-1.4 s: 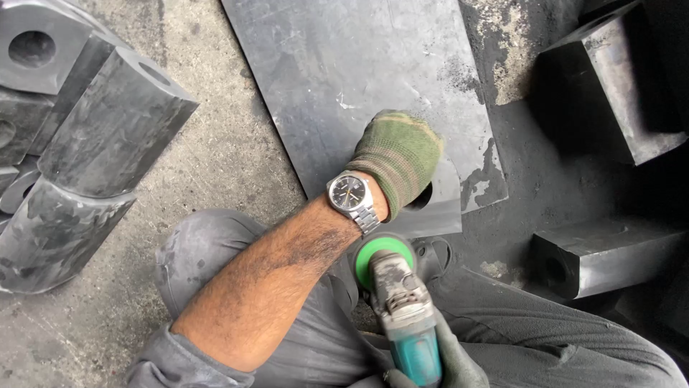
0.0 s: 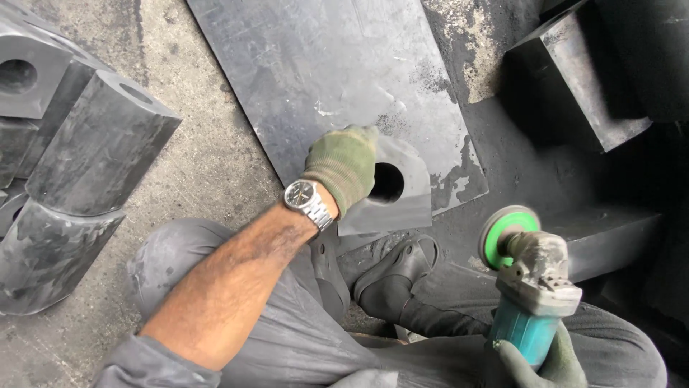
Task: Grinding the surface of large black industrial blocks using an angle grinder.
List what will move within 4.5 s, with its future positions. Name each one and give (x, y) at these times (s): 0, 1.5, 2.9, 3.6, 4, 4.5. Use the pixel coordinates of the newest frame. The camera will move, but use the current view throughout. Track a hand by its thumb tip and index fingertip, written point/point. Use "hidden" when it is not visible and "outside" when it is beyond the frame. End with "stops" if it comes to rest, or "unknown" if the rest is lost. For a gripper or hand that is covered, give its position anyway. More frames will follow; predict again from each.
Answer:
teal angle grinder with green disc: (534, 291) (447, 301) (422, 305) (488, 280) (498, 301) (424, 312)
black block with round hole: (388, 190) (393, 208) (395, 204) (395, 204) (395, 205) (377, 218)
left hand: (365, 155)/(364, 142) (376, 167)/(384, 157) (381, 162)/(393, 156) (380, 172)/(385, 157) (392, 180)/(420, 166) (385, 195)/(420, 191)
right hand: (501, 347)/(528, 301) (438, 351)/(478, 288) (420, 354)/(454, 288) (465, 334)/(510, 284) (476, 359)/(520, 309) (414, 360)/(450, 303)

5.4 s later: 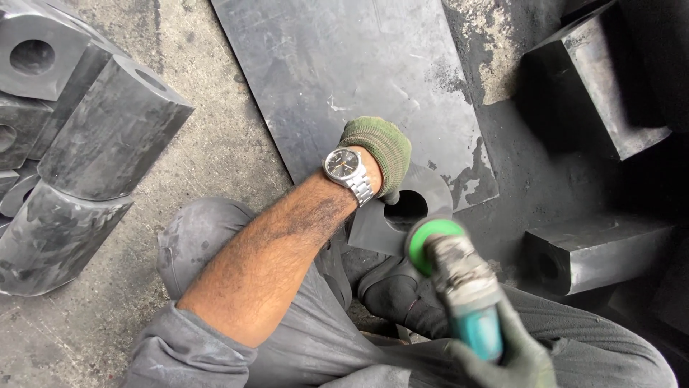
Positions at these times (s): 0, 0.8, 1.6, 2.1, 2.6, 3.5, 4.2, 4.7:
teal angle grinder with green disc: (466, 286) (481, 289) (474, 299) (460, 292) (466, 274) (442, 306) (438, 310) (432, 296)
left hand: (388, 200)/(380, 166) (386, 198)/(377, 170) (396, 190)/(428, 157) (407, 160)/(420, 147) (407, 151)/(411, 145) stops
right hand: (454, 347)/(490, 284) (463, 351)/(501, 296) (458, 357)/(497, 308) (444, 350)/(481, 293) (445, 330)/(485, 277) (431, 359)/(464, 301) (421, 362)/(460, 305) (424, 350)/(462, 291)

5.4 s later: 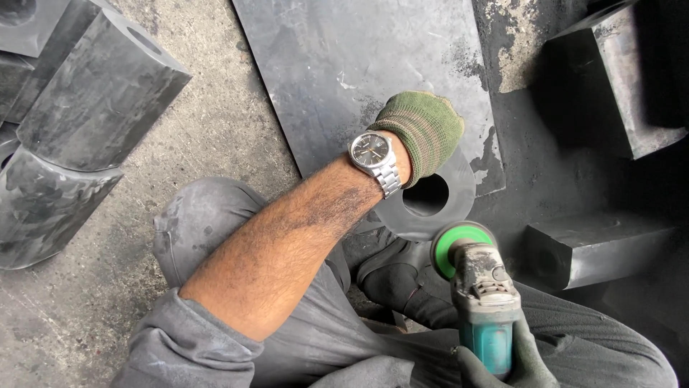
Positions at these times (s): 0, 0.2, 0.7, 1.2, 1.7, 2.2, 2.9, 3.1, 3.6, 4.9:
teal angle grinder with green disc: (484, 296) (443, 296) (432, 289) (442, 292) (443, 298) (434, 288) (464, 294) (542, 300) (461, 317) (461, 305)
left hand: (435, 135)/(438, 131) (436, 138)/(437, 131) (438, 139)/(439, 133) (440, 137)/(440, 135) (440, 138)/(438, 134) (440, 137)/(437, 135) (421, 142)/(417, 135) (427, 162)/(418, 153) (421, 182)/(435, 146) (456, 152)/(453, 150)
right hand: (461, 351)/(506, 300) (429, 346)/(471, 284) (419, 338)/(460, 272) (434, 349)/(459, 292) (435, 346)/(474, 285) (420, 336)/(459, 269) (449, 352)/(484, 292) (507, 350)/(549, 309) (438, 355)/(468, 305) (435, 346)/(466, 303)

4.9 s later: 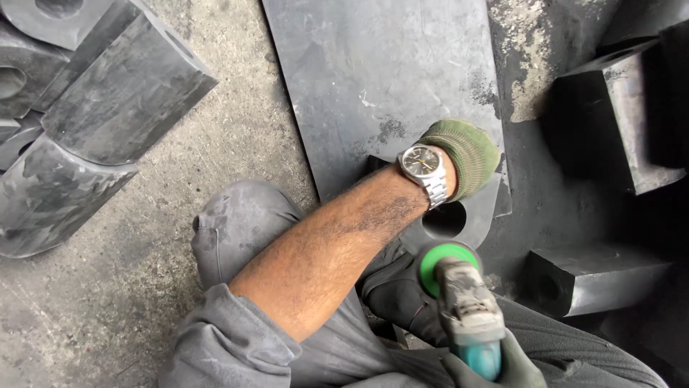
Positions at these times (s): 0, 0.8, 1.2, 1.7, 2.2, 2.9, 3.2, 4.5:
teal angle grinder with green disc: (470, 315) (451, 290) (501, 296) (481, 297) (453, 312) (487, 307) (554, 322) (464, 306)
left hand: (473, 165)/(470, 164) (476, 148)/(474, 146) (463, 151)/(460, 150) (464, 152)/(460, 152) (463, 151)/(456, 149) (458, 150)/(455, 148) (450, 174)/(441, 168) (469, 166)/(470, 161)
right hand: (445, 354)/(476, 312) (424, 331)/(455, 288) (469, 338)/(495, 306) (457, 337)/(480, 302) (434, 350)/(461, 303) (461, 353)/(482, 316) (520, 357)/(538, 331) (439, 342)/(473, 294)

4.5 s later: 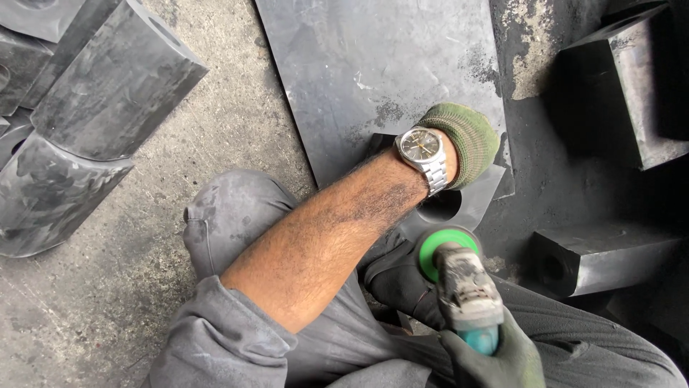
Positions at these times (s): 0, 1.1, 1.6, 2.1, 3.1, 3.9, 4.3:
teal angle grinder with green disc: (468, 297) (459, 308) (491, 285) (498, 284) (499, 278) (514, 263) (514, 259)
black block with round hole: (444, 206) (436, 199) (429, 202) stops
left hand: (474, 155)/(475, 149) (443, 146)/(439, 142) (444, 148)/(440, 143) (440, 154)/(436, 147) stops
right hand: (443, 333)/(478, 285) (439, 343)/(458, 294) (462, 319)/(477, 290) (472, 317)/(483, 298) (478, 307)/(493, 287) (490, 296)/(500, 286) (489, 295)/(499, 278)

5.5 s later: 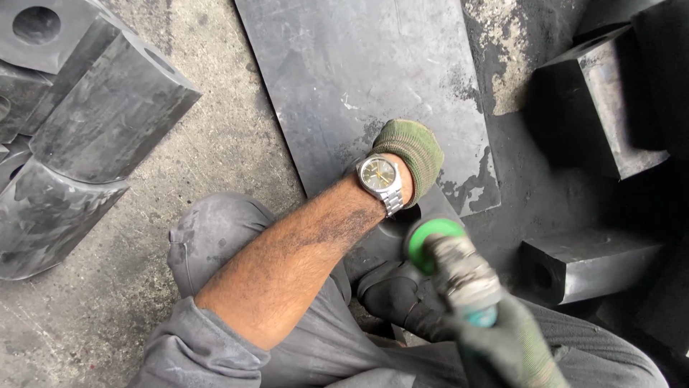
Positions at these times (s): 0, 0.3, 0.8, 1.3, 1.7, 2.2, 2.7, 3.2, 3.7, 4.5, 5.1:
teal angle grinder with green disc: (467, 280) (418, 313) (431, 320) (562, 296) (464, 326) (474, 303) (483, 306) (443, 341) (424, 316) (466, 320) (488, 309)
black block with round hole: (401, 222) (407, 221) (406, 220) (416, 217) (424, 219) (423, 221) (422, 222) (423, 222) (423, 223) (428, 223) (429, 225)
left hand: (415, 175)/(414, 169) (415, 176)/(414, 169) (414, 173)/(412, 166) (401, 179)/(395, 172) (425, 197)/(450, 180) (429, 190)/(455, 184) (430, 191)/(452, 184) (429, 178)/(432, 170) (440, 175)/(438, 169) (452, 177)/(452, 167) (450, 175)/(450, 168)
right hand: (442, 334)/(452, 295) (415, 345)/(422, 294) (427, 360)/(438, 308) (535, 321)/(534, 309) (443, 366)/(462, 321) (450, 342)/(467, 301) (456, 344)/(470, 309) (426, 380)/(449, 329) (403, 354)/(427, 300) (444, 358)/(467, 309) (460, 346)/(484, 311)

